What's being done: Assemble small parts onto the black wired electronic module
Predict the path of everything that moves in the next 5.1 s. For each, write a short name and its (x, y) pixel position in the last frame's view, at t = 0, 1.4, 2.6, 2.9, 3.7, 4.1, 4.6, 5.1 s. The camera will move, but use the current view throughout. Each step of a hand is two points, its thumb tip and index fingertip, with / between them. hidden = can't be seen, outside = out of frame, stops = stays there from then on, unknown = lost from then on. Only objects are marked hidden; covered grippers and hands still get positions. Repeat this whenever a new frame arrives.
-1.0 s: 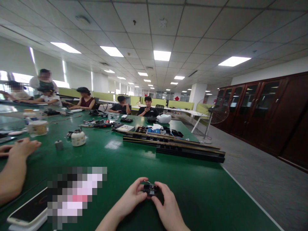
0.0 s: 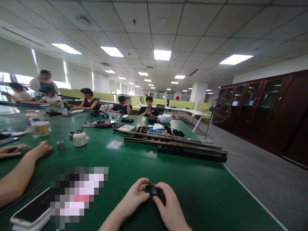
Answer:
small gray metal part: (154, 191) (155, 192) (155, 192) (154, 192) (155, 191) (161, 186) (172, 184) (174, 180)
left hand: (151, 195)/(150, 182) (151, 196)/(150, 180) (148, 199)/(151, 183) (149, 198)/(151, 183) (148, 197)/(150, 183) (146, 198)/(149, 184) stops
right hand: (157, 197)/(155, 188) (157, 196)/(154, 192) (158, 197)/(155, 186) (157, 197)/(154, 191) (158, 195)/(155, 190) (164, 190)/(161, 183) (172, 185)/(171, 178) (174, 183)/(175, 177)

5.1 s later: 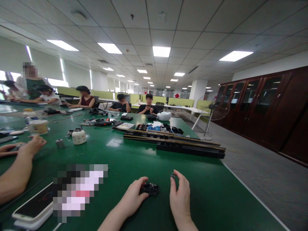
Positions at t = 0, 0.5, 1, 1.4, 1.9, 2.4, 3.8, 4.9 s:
black wired electronic module: (150, 189) (148, 189) (148, 190) (149, 187) (150, 184) (153, 184) (155, 184) (156, 183)
small gray metal part: (173, 176) (163, 184) (152, 192) (153, 190) (153, 188) (154, 185) (158, 186) (169, 179)
left hand: (146, 196)/(148, 180) (145, 196)/(149, 182) (145, 196)/(149, 183) (147, 192)/(149, 177) (151, 188)/(149, 177) (145, 176)/(147, 172) (153, 172)/(161, 176) (152, 173)/(159, 176)
right hand: (173, 178)/(173, 173) (154, 192)/(151, 187) (154, 197)/(150, 191) (156, 195)/(151, 187) (156, 191)/(151, 187) (158, 191)/(158, 177) (162, 193)/(157, 183) (171, 182)/(169, 177)

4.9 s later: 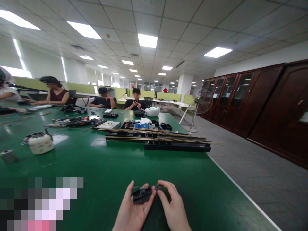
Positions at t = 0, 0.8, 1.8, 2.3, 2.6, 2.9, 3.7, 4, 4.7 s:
small gray metal part: (158, 187) (175, 178) (144, 199) (144, 198) (143, 199) (145, 196) (145, 199) (145, 200) (154, 188)
right hand: (160, 191)/(158, 184) (174, 182)/(176, 174) (147, 204)/(142, 197) (151, 205)/(145, 189) (151, 205)/(145, 189) (152, 203)/(146, 190) (149, 206)/(143, 196) (149, 205)/(143, 197) (157, 193)/(153, 185)

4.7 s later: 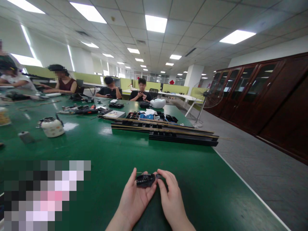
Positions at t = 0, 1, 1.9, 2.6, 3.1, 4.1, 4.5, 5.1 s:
small gray metal part: (158, 176) (170, 170) (147, 186) (149, 183) (150, 180) (151, 180) (151, 180) (151, 183)
left hand: (140, 170)/(147, 173) (139, 170)/(145, 173) (142, 171)/(147, 174) (143, 172)/(149, 172) (144, 172)/(150, 170) (142, 171)/(148, 167) (142, 171)/(147, 165) (143, 171)/(149, 168)
right hand: (161, 181)/(157, 173) (170, 175)/(169, 167) (150, 190)/(146, 182) (154, 189)/(148, 178) (156, 186)/(153, 174) (160, 185)/(155, 173) (157, 186)/(152, 177) (156, 187)/(150, 182)

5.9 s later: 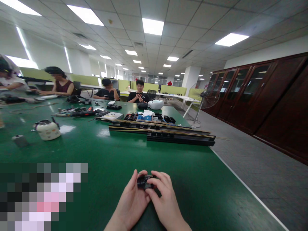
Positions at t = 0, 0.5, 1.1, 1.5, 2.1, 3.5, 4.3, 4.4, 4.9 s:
small gray metal part: (148, 185) (154, 179) (163, 173) (166, 172) (157, 175) (146, 185) stops
right hand: (151, 189)/(146, 184) (156, 183)/(153, 178) (164, 177)/(163, 170) (166, 176)/(166, 168) (159, 180)/(158, 174) (155, 193)/(147, 180) (156, 194)/(147, 177) (156, 193)/(147, 177) (155, 190)/(148, 177)

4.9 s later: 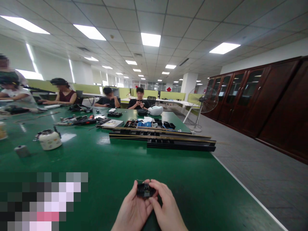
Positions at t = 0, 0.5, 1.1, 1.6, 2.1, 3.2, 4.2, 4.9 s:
small gray metal part: (147, 193) (147, 192) (146, 193) (146, 192) (147, 192) (159, 184) (166, 180) (147, 196)
right hand: (156, 200)/(148, 186) (156, 201)/(148, 185) (157, 198)/(152, 183) (156, 199)/(151, 184) (153, 200)/(148, 188) (161, 189)/(158, 182) (166, 184)/(168, 175) (150, 203)/(144, 195)

